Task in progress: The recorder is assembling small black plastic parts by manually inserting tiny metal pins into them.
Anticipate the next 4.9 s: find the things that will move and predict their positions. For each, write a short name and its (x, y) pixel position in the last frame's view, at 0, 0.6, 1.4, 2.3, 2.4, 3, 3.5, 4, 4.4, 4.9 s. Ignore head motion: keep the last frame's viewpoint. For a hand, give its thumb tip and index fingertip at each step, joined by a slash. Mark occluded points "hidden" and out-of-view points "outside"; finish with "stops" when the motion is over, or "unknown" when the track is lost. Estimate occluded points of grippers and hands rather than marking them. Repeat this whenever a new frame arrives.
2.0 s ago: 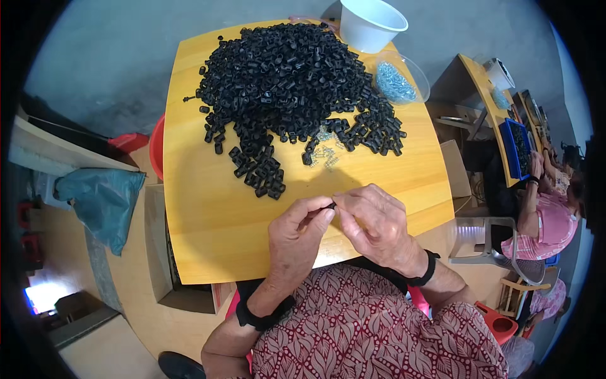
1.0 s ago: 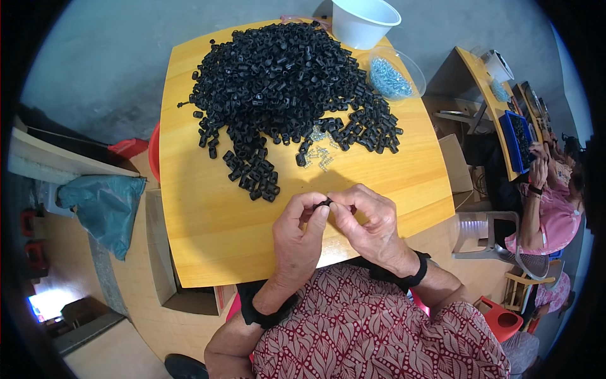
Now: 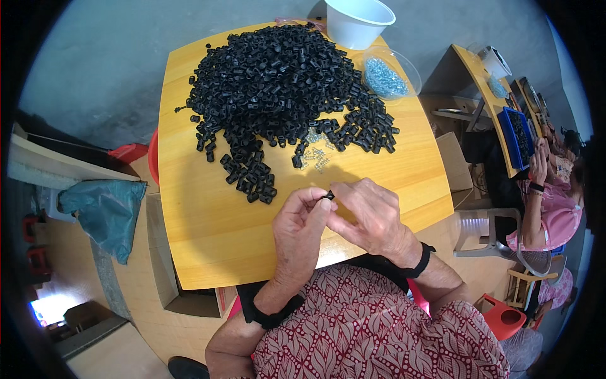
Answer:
black plastic barrel housing: (327, 197) (323, 200) (331, 204) (332, 207) (332, 207) (332, 201) (327, 195) (339, 195) stops
small black plastic plunger: (330, 194) (327, 198) (337, 200) (341, 205) (341, 203) (336, 198) (340, 193) (343, 189) stops
right hand: (328, 211)/(334, 193) (331, 215)/(333, 204) (341, 205)/(343, 197) (347, 213)/(347, 204) (346, 211)/(346, 202) (338, 211)/(342, 195) (333, 207)/(339, 194) (341, 203)/(350, 188) stops

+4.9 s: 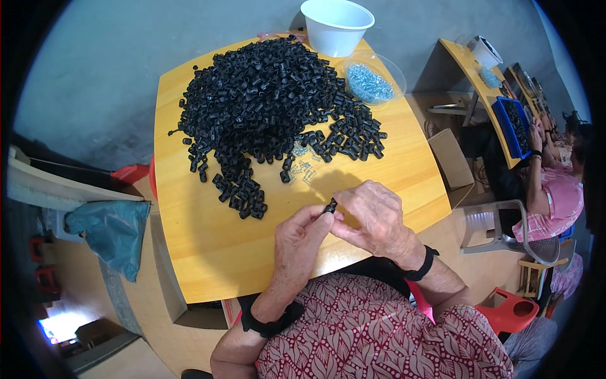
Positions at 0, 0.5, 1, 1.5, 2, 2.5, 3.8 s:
right hand: (332, 217)/(339, 201) (332, 219)/(339, 206) (333, 219)/(336, 203) (335, 221)/(347, 214) (338, 222)/(351, 220) (334, 223)/(351, 220) (334, 226)/(336, 204)

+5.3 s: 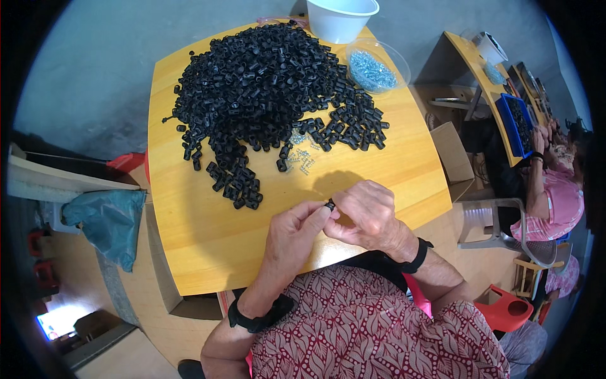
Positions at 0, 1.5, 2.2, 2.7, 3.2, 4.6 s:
left hand: (326, 208)/(333, 212) (325, 212)/(324, 200) (332, 217)/(333, 204) (325, 213)/(325, 200) (329, 215)/(327, 198) (326, 217)/(327, 206)
right hand: (328, 213)/(343, 212) (340, 213)/(331, 198) (346, 212)/(341, 199) (347, 208)/(338, 197) (344, 209)/(349, 200) (338, 219)/(340, 208)

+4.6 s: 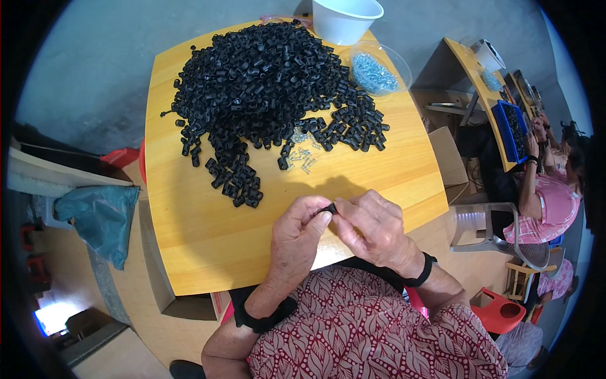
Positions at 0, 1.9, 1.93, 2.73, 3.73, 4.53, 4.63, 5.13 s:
black plastic barrel housing: (328, 209) (337, 209) (338, 210) (318, 221) hidden hidden hidden hidden
black plastic barrel housing: (282, 163) (282, 163) (282, 163) (282, 163) hidden (298, 218) (299, 212) (300, 213)
left hand: (327, 217)/(328, 206) (337, 217)/(337, 211) (338, 218)/(338, 212) (313, 230)/(310, 209) (140, 240)/(139, 232) (291, 218)/(292, 204) (291, 213)/(292, 202) (291, 213)/(289, 205)
right hand: (339, 218)/(342, 208) (342, 214)/(350, 201) (343, 215)/(351, 203) (324, 229)/(332, 214) (291, 167)/(287, 157) (303, 226)/(301, 214) (306, 222)/(305, 211) (310, 221)/(306, 208)

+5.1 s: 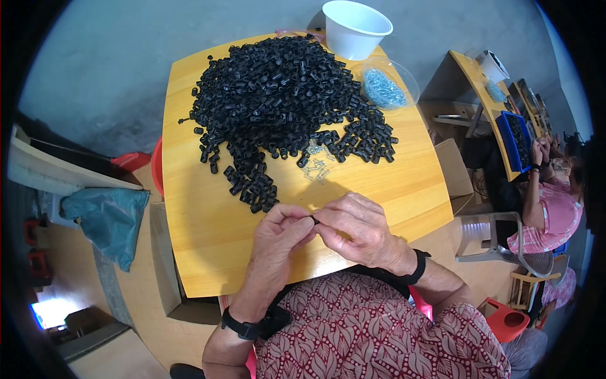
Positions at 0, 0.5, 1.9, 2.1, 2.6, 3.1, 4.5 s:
black plastic barrel housing: (313, 220) hidden (274, 203) (275, 202) (279, 200) (295, 211) (320, 213)
left hand: (305, 220)/(303, 212) (308, 219)/(311, 209) (275, 209)/(273, 199) (277, 210)/(274, 200) (280, 208)/(278, 197) (297, 218)/(295, 208) (319, 220)/(319, 207)
right hand: (323, 228)/(320, 215) (317, 228)/(312, 208) (324, 182)/(325, 178) (325, 183)/(324, 178) (331, 180)/(330, 174) (312, 227)/(307, 215) (331, 218)/(326, 210)

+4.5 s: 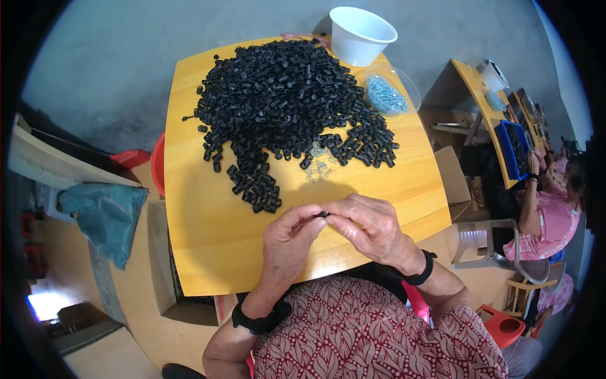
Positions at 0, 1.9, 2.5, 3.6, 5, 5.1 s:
black plastic barrel housing: (322, 215) (250, 193) (235, 189) (230, 183) (273, 195) (280, 197)
left hand: (321, 222)/(320, 209) (249, 196)/(248, 188) (235, 192)/(234, 183) (229, 186)/(229, 178) (271, 200)/(271, 191) (277, 203)/(276, 193)
right hand: (333, 220)/(329, 211) (397, 163)/(399, 155) (387, 169)/(389, 160) (287, 160)/(291, 159) (334, 207)/(332, 200) (335, 207)/(332, 200)

